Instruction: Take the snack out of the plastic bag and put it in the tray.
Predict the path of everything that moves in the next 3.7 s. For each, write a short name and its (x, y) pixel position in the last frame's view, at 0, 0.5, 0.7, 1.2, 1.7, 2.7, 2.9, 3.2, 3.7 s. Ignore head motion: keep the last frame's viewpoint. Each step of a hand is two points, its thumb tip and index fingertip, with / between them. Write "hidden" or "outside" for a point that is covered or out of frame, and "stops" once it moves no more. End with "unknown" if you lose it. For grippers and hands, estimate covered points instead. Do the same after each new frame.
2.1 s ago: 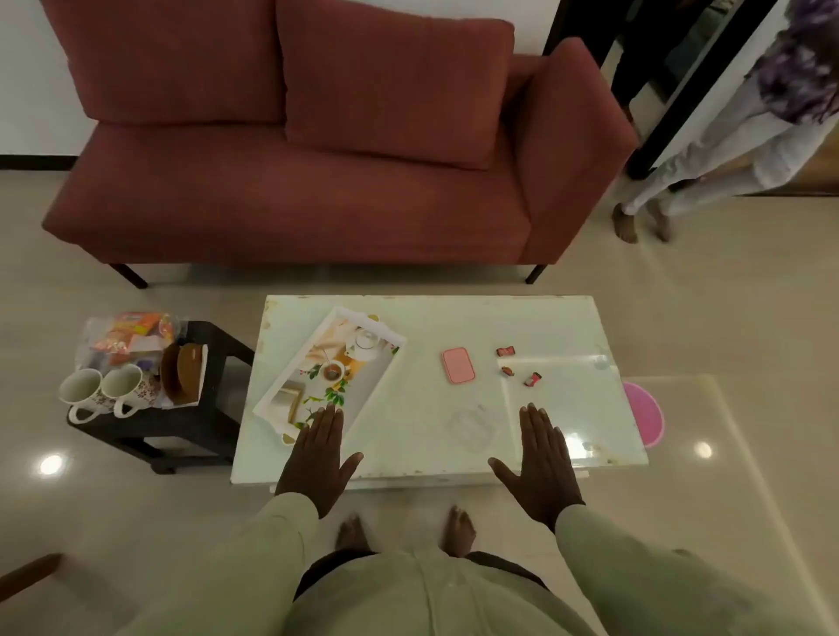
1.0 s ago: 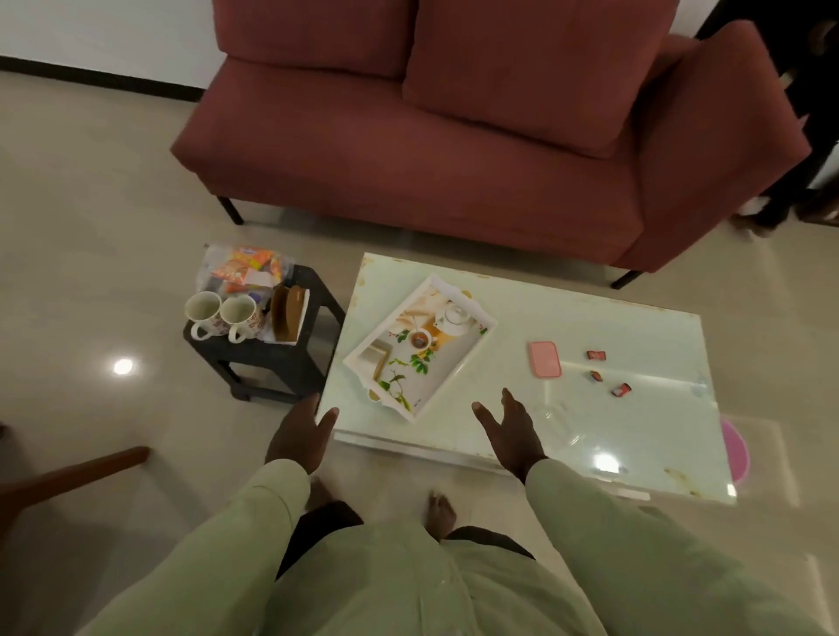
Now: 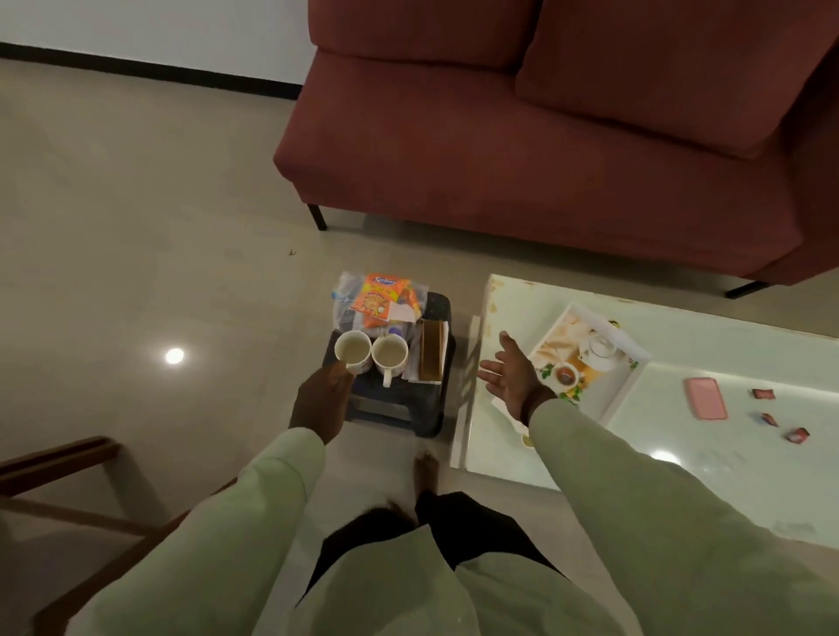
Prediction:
clear zip bag with blue seal: (379, 303) (379, 303) (379, 303) (380, 304) (361, 254) (411, 297) (468, 317) (540, 355) (570, 404)
left hand: (347, 373)/(351, 380) (322, 283)/(324, 299) (332, 274)/(328, 289) (352, 279)/(345, 280) (328, 228)/(333, 230) (353, 251)/(350, 265) (443, 249)/(446, 285) (532, 314)/(537, 319) (577, 376)/(581, 383)
right hand: (498, 333)/(492, 351) (448, 269)/(446, 283) (440, 259)/(437, 276) (416, 275)/(416, 286) (410, 258)/(424, 243) (461, 307)/(449, 283) (503, 329)/(497, 322) (567, 411)/(559, 395) (630, 400)/(619, 402)

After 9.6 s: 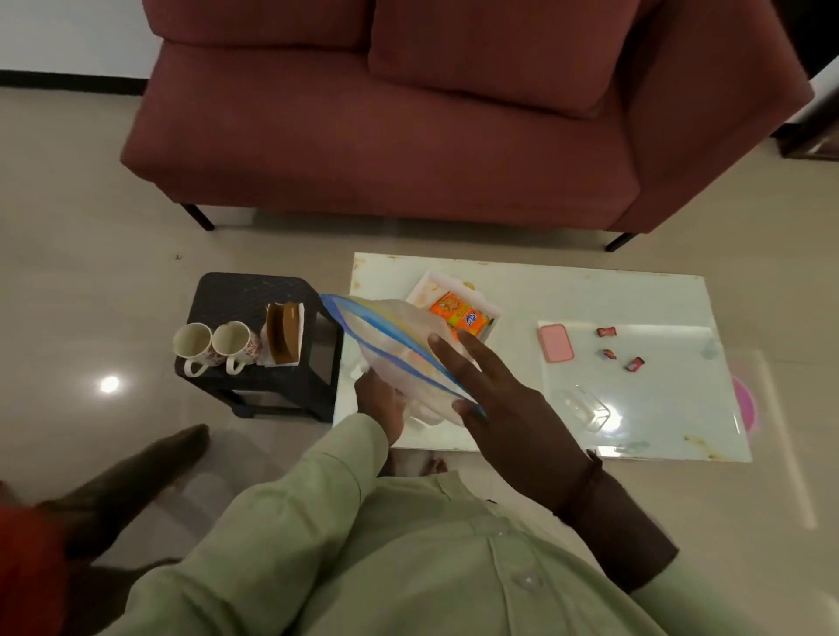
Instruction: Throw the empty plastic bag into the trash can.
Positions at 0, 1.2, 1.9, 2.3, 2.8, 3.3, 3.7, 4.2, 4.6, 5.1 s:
clear zip bag with blue seal: (400, 354) (640, 447) (777, 475) (807, 435) (838, 425) (819, 430) (743, 412) (701, 408) stops
left hand: (402, 366)/(405, 353) (688, 515)/(711, 395) outside outside outside outside (777, 397)/(767, 379) (735, 411)/(722, 392) (798, 405)/(799, 380) outside
right hand: (456, 403)/(441, 334) (701, 463)/(693, 452) (834, 505)/outside outside outside outside (785, 419)/(790, 424) (755, 414)/(760, 421) (829, 420)/outside outside

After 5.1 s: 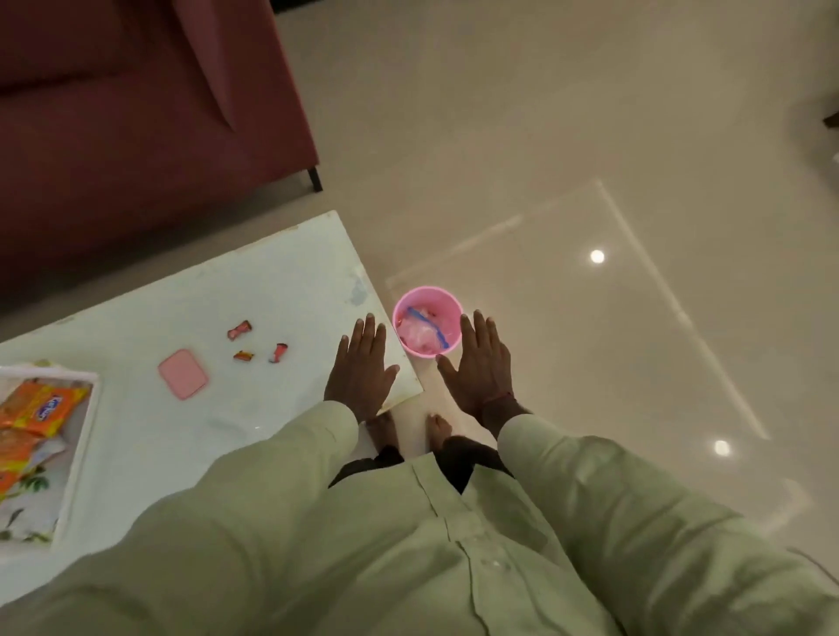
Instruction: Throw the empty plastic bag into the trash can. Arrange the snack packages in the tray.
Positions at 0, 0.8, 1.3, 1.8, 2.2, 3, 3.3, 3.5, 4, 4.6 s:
orange Kurkure snack packet: (43, 405) (43, 405) (43, 405) (43, 405) (43, 405) (43, 405) (43, 405) (48, 401) outside outside
left hand: (393, 364)/(377, 325) (278, 441)/(228, 422) (76, 564)/(16, 544) outside outside outside outside outside outside/(4, 425) outside
right hand: (438, 357)/(466, 318) (330, 400)/(327, 344) (147, 493)/(164, 424) (41, 507)/(46, 437) outside outside (19, 429)/(29, 444) (47, 410)/(79, 406) outside outside/(13, 412)

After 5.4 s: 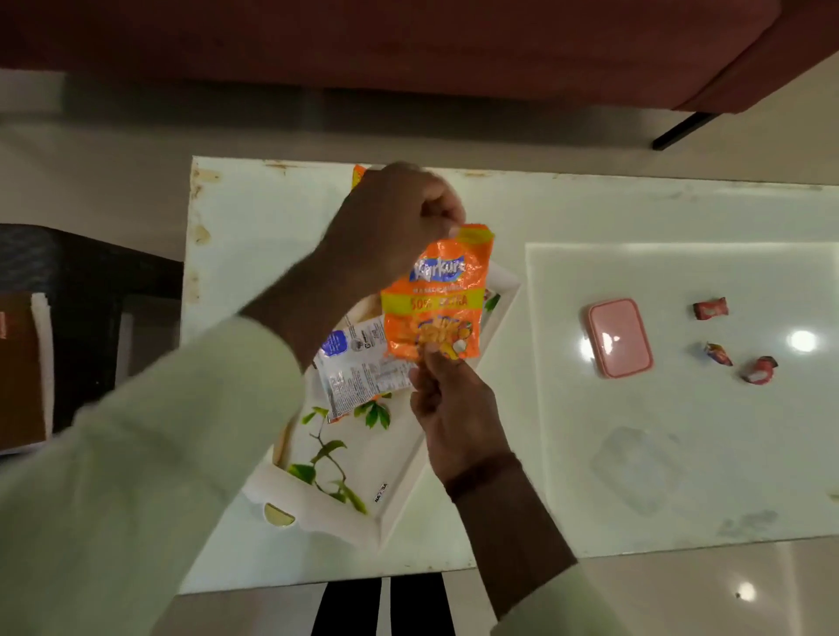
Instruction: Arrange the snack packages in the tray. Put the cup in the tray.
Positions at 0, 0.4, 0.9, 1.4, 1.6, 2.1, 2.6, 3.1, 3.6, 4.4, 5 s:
orange Kurkure snack packet: (437, 294) (470, 285) (477, 267) stops
orange Kurkure snack packet: (359, 363) (359, 363) (359, 363) (359, 367) (351, 358) (402, 297) (417, 295) stops
left hand: (459, 226)/(459, 223) (511, 230)/(512, 229) (361, 259)/(364, 248) (312, 373)/(323, 342) (287, 322)/(299, 304) (373, 281)/(376, 283) (370, 284)/(361, 276) (357, 459)/(333, 392) outside/(239, 616) outside outside
right hand: (421, 347)/(417, 347) (431, 317)/(438, 324) (430, 390)/(435, 388) (396, 388)/(388, 356) (398, 372)/(389, 348) (400, 314)/(407, 299) (400, 323)/(442, 314) (400, 450)/(465, 385) outside/(528, 624) outside outside

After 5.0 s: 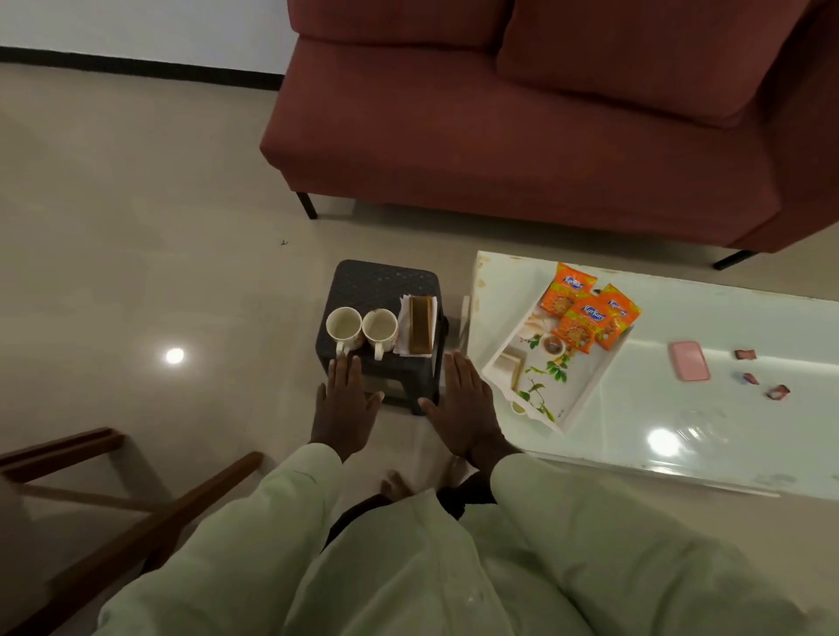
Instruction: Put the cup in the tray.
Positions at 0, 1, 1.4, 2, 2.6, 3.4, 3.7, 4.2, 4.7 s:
white floral mug: (345, 327) (345, 327) (345, 325) (343, 341) (473, 338) (552, 334) stops
white floral mug: (380, 329) (380, 329) (382, 326) (384, 340) (520, 352) (586, 355) stops
left hand: (381, 392)/(355, 357) (334, 337)/(339, 343) (343, 332)/(339, 324) (338, 354)/(342, 343) (463, 351)/(470, 344) (544, 340)/(540, 333) (547, 340)/(542, 325) (512, 348)/(506, 332) (405, 333)/(417, 319)
right hand: (420, 396)/(449, 353) (386, 334)/(383, 338) (376, 335)/(381, 332) (382, 352)/(382, 343) (515, 366)/(509, 362) (580, 365)/(581, 362) (578, 363)/(582, 364) (541, 371)/(569, 373) (435, 348)/(466, 340)

